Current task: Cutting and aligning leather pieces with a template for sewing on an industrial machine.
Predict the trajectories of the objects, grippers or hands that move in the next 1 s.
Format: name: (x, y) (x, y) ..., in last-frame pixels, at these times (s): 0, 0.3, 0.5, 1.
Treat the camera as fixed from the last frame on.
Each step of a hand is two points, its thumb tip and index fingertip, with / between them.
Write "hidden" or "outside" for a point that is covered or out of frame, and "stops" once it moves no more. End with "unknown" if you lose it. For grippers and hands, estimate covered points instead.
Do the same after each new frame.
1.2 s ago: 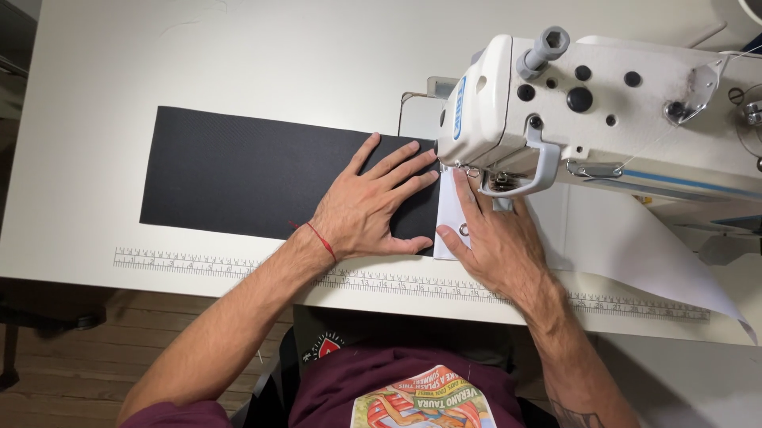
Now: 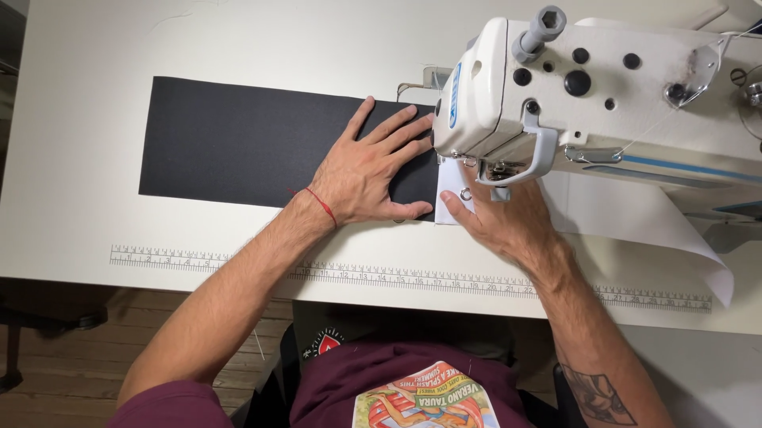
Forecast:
right hand: (434, 190)/(451, 157) (442, 190)/(456, 161) (442, 220)/(426, 192) (453, 228)/(439, 195)

